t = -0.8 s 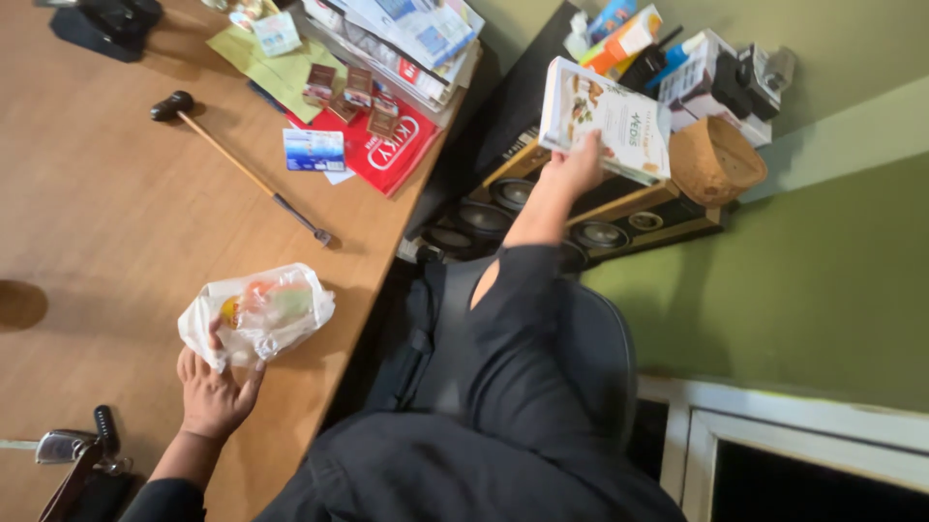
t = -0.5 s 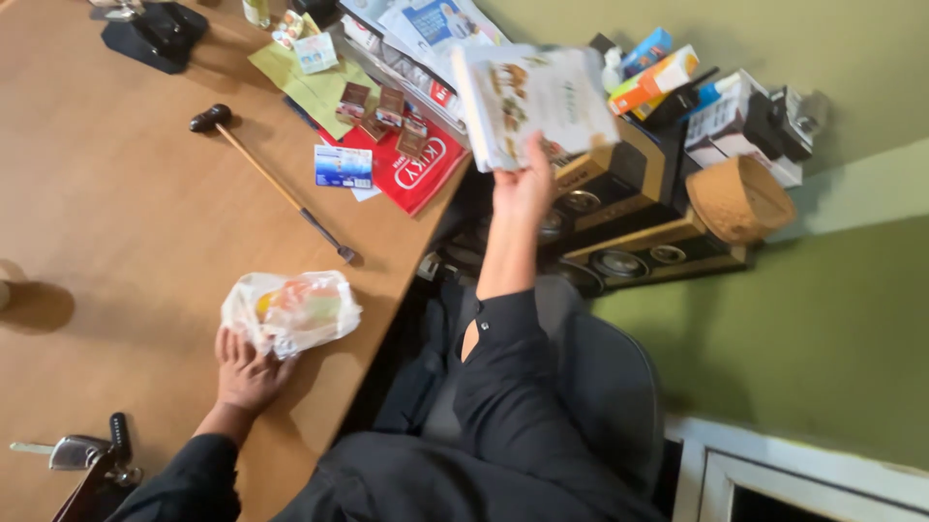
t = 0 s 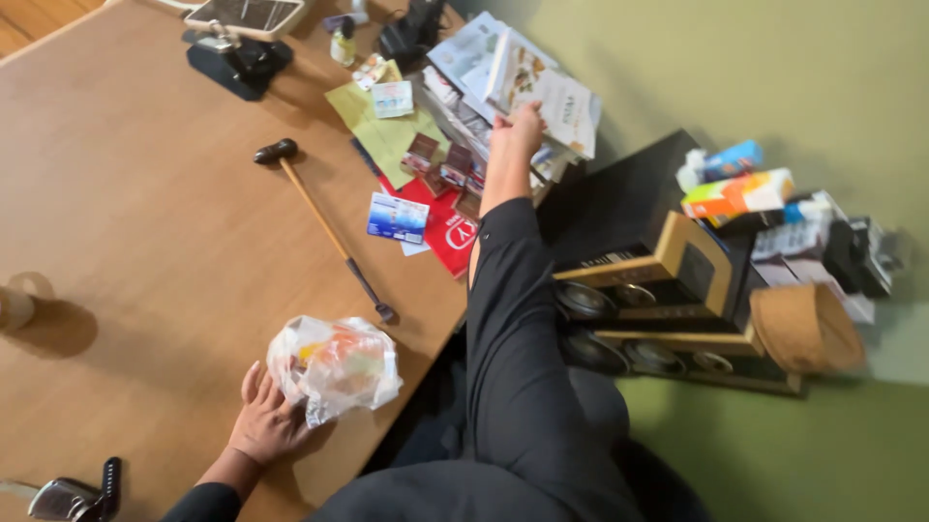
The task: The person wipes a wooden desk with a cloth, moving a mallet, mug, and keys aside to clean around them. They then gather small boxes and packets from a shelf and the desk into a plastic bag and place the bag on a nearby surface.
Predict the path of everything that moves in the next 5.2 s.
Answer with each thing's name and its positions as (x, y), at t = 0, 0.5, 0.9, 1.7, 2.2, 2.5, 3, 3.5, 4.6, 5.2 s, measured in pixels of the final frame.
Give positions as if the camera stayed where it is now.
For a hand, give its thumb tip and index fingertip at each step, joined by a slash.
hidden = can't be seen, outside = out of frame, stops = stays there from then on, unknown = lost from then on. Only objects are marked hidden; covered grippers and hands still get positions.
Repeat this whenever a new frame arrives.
white booklet with food pictures: (544, 91) (522, 98) (523, 101) hidden hidden hidden hidden hidden hidden hidden
translucent plastic bag of rubbish: (335, 368) (338, 374) (336, 366) (314, 424) outside outside outside outside outside outside
left hand: (323, 419)/(312, 375) (318, 424)/(310, 387) (319, 419)/(309, 376) outside/(260, 463) outside outside outside outside outside outside
right hand: (536, 98)/(540, 111) (522, 95)/(505, 108) (508, 184)/(489, 190) (378, 383)/(382, 353) outside outside outside outside outside outside

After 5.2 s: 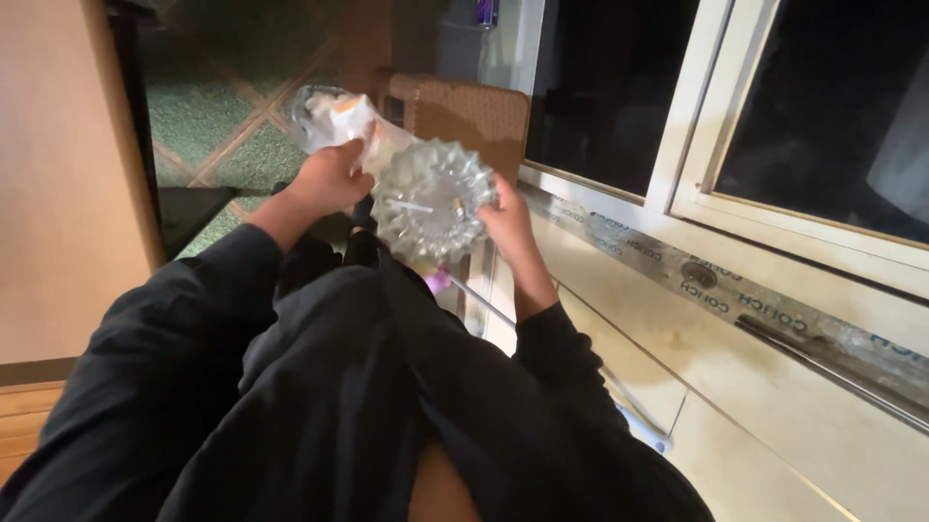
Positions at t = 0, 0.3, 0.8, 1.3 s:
translucent plastic bag of rubbish: (341, 123) (335, 140) stops
round glass ashtray: (433, 202) (444, 175) (451, 153) (433, 143)
left hand: (367, 178)/(362, 148) (383, 186)/(376, 151) (388, 180)/(375, 160) (387, 179)/(378, 161)
right hand: (481, 207)/(487, 171) (492, 177)/(505, 136) (493, 151)/(500, 97) (445, 116)/(443, 78)

